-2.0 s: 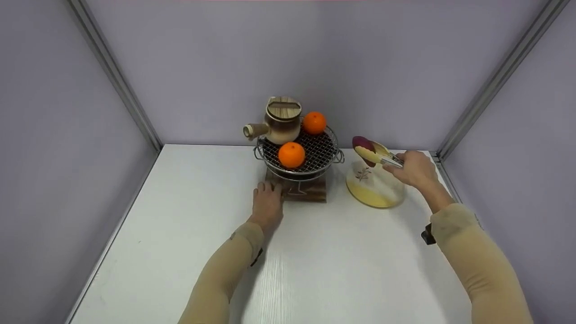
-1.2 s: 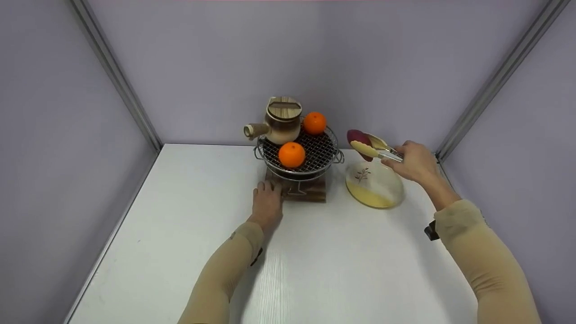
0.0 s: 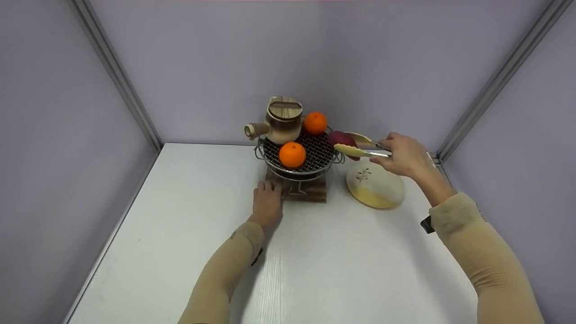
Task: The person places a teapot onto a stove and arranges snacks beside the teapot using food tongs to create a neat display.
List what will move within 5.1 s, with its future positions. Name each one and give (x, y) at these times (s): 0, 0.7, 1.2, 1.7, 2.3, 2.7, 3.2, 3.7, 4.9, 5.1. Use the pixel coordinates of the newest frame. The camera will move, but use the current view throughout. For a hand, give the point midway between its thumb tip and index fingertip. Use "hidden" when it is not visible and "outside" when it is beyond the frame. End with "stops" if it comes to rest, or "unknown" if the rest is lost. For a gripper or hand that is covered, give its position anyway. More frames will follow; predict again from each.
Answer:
purple sweet potato: (344, 142) (334, 142) (328, 141) stops
metal tongs with yellow tips: (371, 148) (361, 144) (356, 143) (353, 144) (352, 146) (352, 145) (353, 145) (354, 143) (376, 142) (378, 142)
right hand: (372, 153) (363, 148) (357, 146) (353, 148) (352, 150) (352, 149) (353, 148) (354, 146) (371, 145) (374, 144)

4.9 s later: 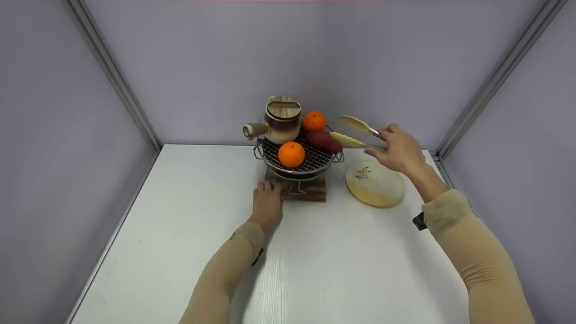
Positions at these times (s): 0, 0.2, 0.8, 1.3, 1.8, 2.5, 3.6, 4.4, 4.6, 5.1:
metal tongs with yellow tips: (374, 140) (377, 141) (386, 143) (396, 147) (401, 150) (411, 158) (425, 175) (433, 186) (433, 188) (435, 196)
right hand: (370, 143) (373, 142) (383, 145) (393, 147) (398, 149) (409, 159) (422, 174) (429, 193) (428, 196) (431, 202)

